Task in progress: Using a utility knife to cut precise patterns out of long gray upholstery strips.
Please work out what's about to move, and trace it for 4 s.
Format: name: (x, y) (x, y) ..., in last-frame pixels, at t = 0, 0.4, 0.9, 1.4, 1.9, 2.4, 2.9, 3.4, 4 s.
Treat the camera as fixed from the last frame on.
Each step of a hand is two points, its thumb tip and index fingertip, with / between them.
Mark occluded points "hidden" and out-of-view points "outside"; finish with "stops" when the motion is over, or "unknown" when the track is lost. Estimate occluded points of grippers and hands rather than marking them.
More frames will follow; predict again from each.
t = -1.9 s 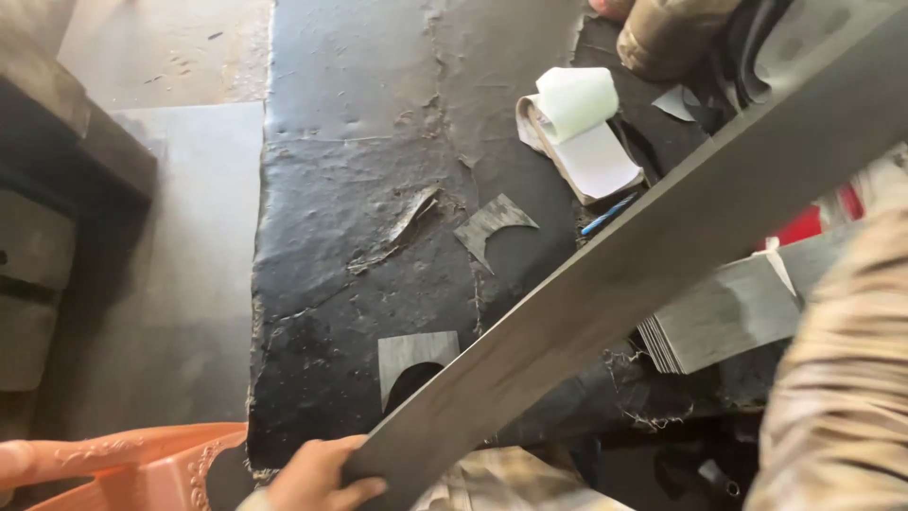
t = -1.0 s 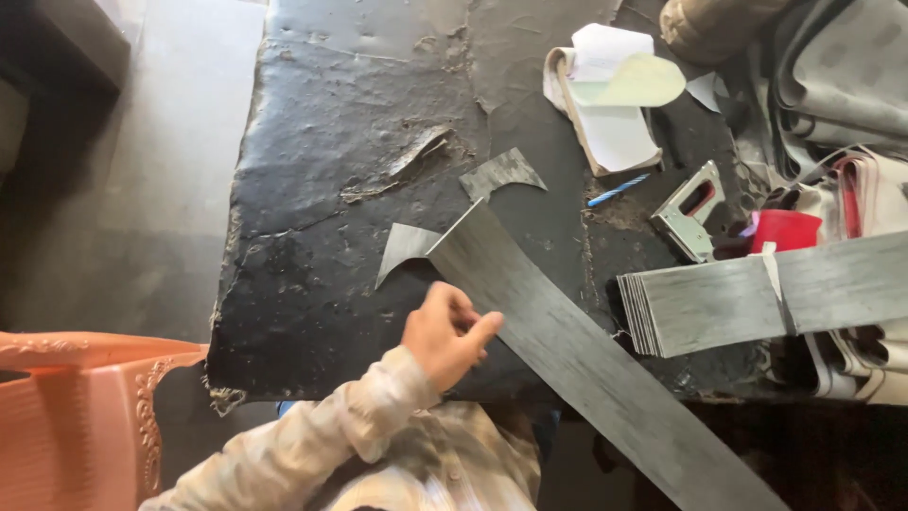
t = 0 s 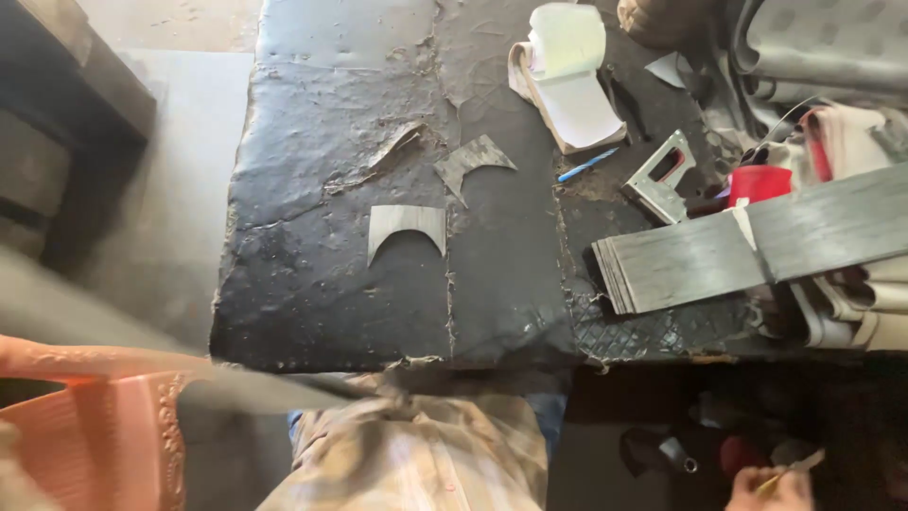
long gray upholstery strip: (128, 341) (308, 294) (322, 299) (325, 322) (332, 318) (338, 316) (342, 313) (348, 307) (347, 303)
utility knife blade with yellow grip: (792, 470) (734, 427) (530, 274) (493, 266) (489, 264) (493, 264) (502, 268) (517, 267) (525, 272)
left hand: (443, 182)/(450, 160) (449, 275)/(474, 277) (443, 313)/(470, 293) (470, 355)/(491, 317) (469, 349)/(488, 313) (470, 345)/(489, 314) (470, 343)/(490, 312) (474, 343)/(494, 311) (478, 342)/(498, 311)
right hand: (785, 467)/(784, 464) (769, 404)/(764, 402) (550, 307)/(548, 293) (536, 309)/(522, 290) (544, 313)/(517, 292) (546, 317)/(519, 294) (553, 324)/(527, 300) (557, 328)/(538, 302) (554, 332)/(543, 306)

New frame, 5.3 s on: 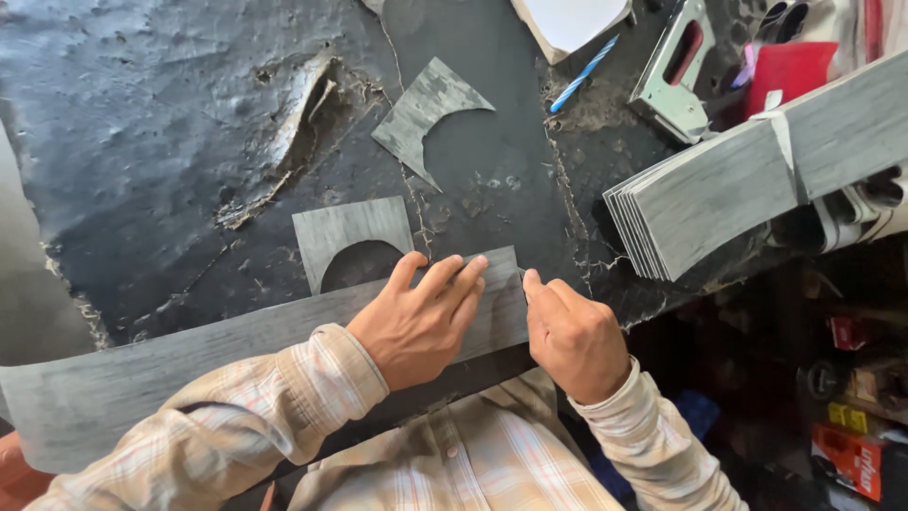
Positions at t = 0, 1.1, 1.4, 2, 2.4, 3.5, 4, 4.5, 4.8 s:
long gray upholstery strip: (234, 336) (215, 341) (208, 331) (223, 325) (224, 328) (223, 327) stops
utility knife blade with yellow grip: (522, 273) (564, 266) stops
left hand: (452, 324)/(469, 274) (490, 328)/(479, 260) (494, 304)/(484, 272) (494, 301)/(479, 282) (494, 299)/(478, 280) (491, 288)/(476, 274) (496, 292)/(479, 277) (497, 295)/(480, 281) (498, 275)/(477, 267)
right hand: (533, 292)/(526, 273) (526, 292)/(545, 258) (511, 298)/(534, 259) (508, 295)/(522, 269) (518, 282)/(522, 265) (509, 302)/(509, 282) (531, 282)/(530, 275) (548, 293)/(534, 286) (522, 325)/(513, 321)

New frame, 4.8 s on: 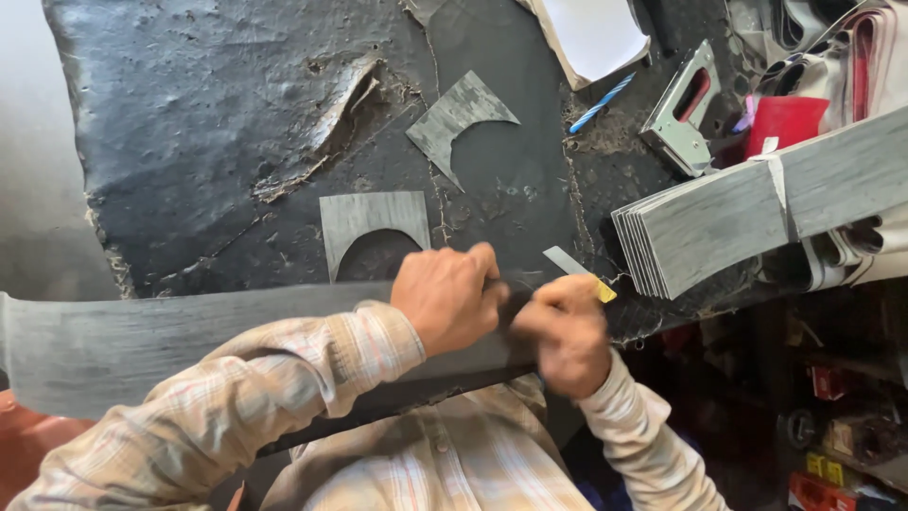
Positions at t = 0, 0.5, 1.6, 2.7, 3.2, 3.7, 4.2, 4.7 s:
long gray upholstery strip: (234, 309) (285, 296) (269, 287) (248, 406) (240, 460) (230, 459) (217, 475) (215, 483)
utility knife blade with yellow grip: (579, 273) (579, 273) (579, 273) (603, 257) (568, 316) (566, 321) (555, 326) (550, 335)
left hand: (503, 284)/(484, 275) (505, 274)/(480, 261) (522, 291)/(497, 274) (491, 290)/(460, 308) (500, 311)/(482, 336) (492, 316)/(480, 334) (492, 322)/(477, 346) (490, 330)/(473, 360)
right hand: (524, 335)/(515, 330) (583, 328)/(639, 275) (650, 232)/(640, 239) (595, 274)/(601, 274) (561, 314)/(574, 305) (577, 326)/(564, 297) (564, 332)/(561, 300) (558, 337)/(557, 303)

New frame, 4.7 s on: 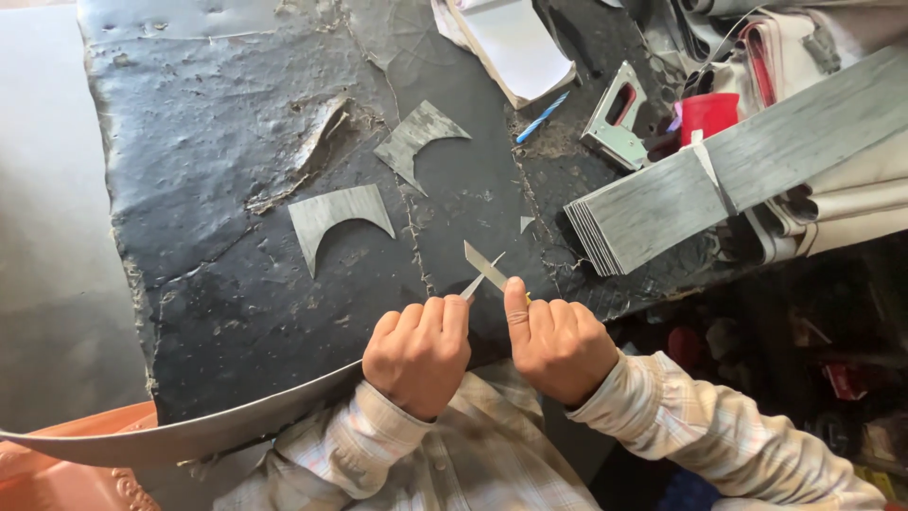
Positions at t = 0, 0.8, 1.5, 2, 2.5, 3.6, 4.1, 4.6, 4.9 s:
long gray upholstery strip: (234, 426) (241, 441) (274, 474) (422, 265) (395, 326) (438, 307) (450, 308) (455, 315) (446, 313)
utility knife blade with yellow grip: (492, 271) (503, 257) (481, 259) (518, 246) (548, 237) (573, 204) (559, 189) (557, 186) (565, 190)
left hand: (462, 301)/(450, 327) (412, 284)/(383, 308) (420, 322)/(426, 330) (411, 273)/(380, 301) (406, 212)/(376, 239) (492, 216)/(475, 222) (488, 221)/(455, 228) (485, 222)/(450, 225) (480, 215)/(455, 215)
right hand: (529, 310)/(520, 275) (516, 289)/(518, 260) (514, 298)/(504, 263) (525, 272)/(529, 249) (542, 241)/(555, 231) (505, 218)/(543, 205) (504, 214)/(559, 206) (506, 216)/(557, 213) (510, 212)/(549, 213)

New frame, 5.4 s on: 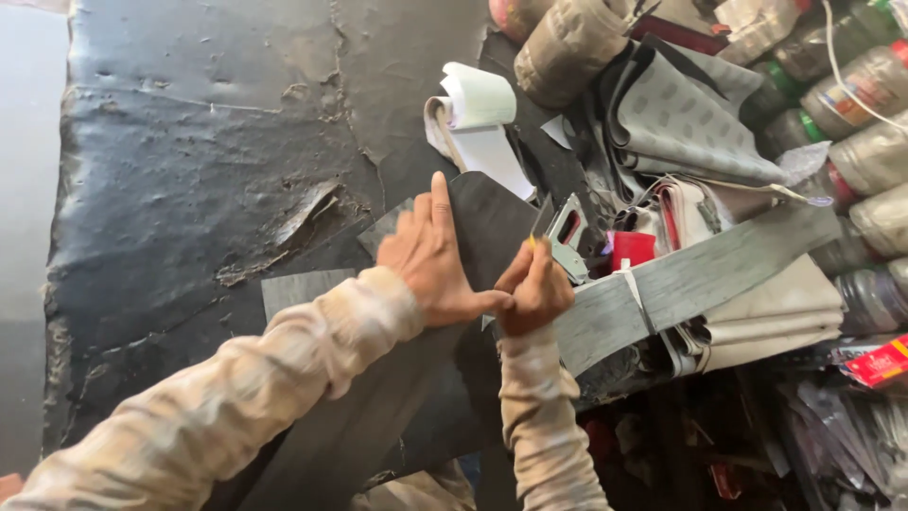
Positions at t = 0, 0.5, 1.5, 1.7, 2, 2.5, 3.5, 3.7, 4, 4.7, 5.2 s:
long gray upholstery strip: (376, 390) (412, 351) (450, 356) (446, 362) (459, 371) (480, 364) (426, 388) (322, 416) (400, 308) (416, 335) (393, 328)
utility knife blade with yellow grip: (539, 227) (551, 228) (537, 240) (514, 247) (489, 258) (474, 245) (519, 225) (487, 227) (485, 238) (492, 236) (503, 260)
left hand: (501, 299)/(430, 181) (487, 244)/(453, 235) (483, 278)/(484, 281) (467, 290)/(471, 296) (464, 307)/(468, 315) (465, 299)/(468, 310) (515, 293)/(433, 264) (513, 296)/(451, 276) (464, 312)/(452, 277) (474, 347)/(469, 319) (448, 327)/(452, 290)
right hand: (528, 243)/(541, 233) (529, 240)/(542, 235) (508, 263)/(525, 248) (492, 272)/(506, 254) (475, 286)/(491, 253) (467, 286)/(479, 247) (507, 260)/(524, 234) (509, 263)/(512, 243) (506, 265)/(506, 248) (495, 261)/(504, 261) (505, 273)/(509, 269)

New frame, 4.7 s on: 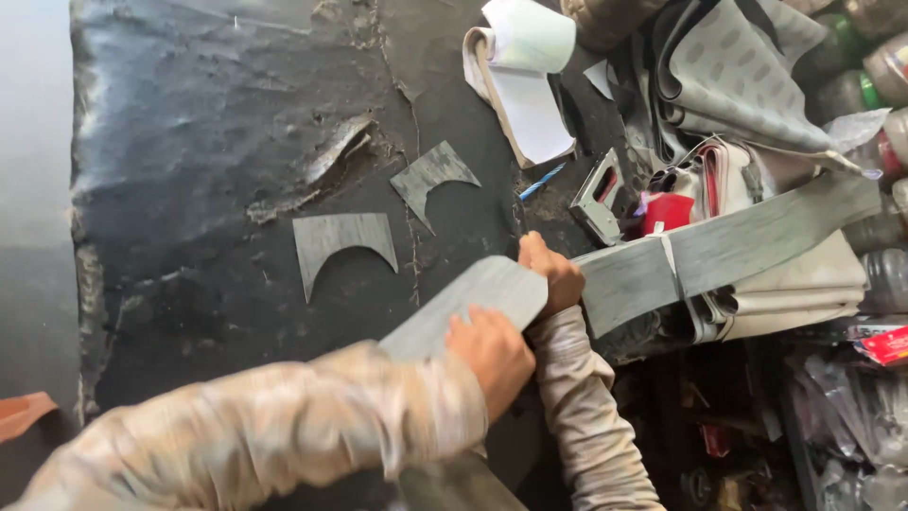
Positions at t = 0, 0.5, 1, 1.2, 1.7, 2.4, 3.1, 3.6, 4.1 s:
long gray upholstery strip: (433, 326) (409, 319) (404, 312) (436, 337) (408, 321) (407, 314) (413, 356) (397, 452) (396, 444)
utility knife blade with yellow grip: (521, 223) (533, 252) (519, 239) (500, 208) (551, 257) (510, 247) (539, 238) (542, 257) (527, 245)
left hand: (495, 344)/(491, 314) (468, 322)/(476, 282) (471, 318)/(474, 275) (494, 357)/(497, 310) (477, 332)/(481, 295) (475, 330)/(480, 290) (489, 376)/(489, 365) (484, 370)/(489, 292) (483, 348)/(446, 238)
right hand: (522, 251)/(532, 251) (534, 267)/(538, 262) (521, 260)/(528, 241) (505, 239)/(513, 228) (539, 268)/(547, 262) (521, 262)/(524, 251) (533, 255)/(537, 247) (543, 269)/(548, 261) (532, 260)/(534, 260)

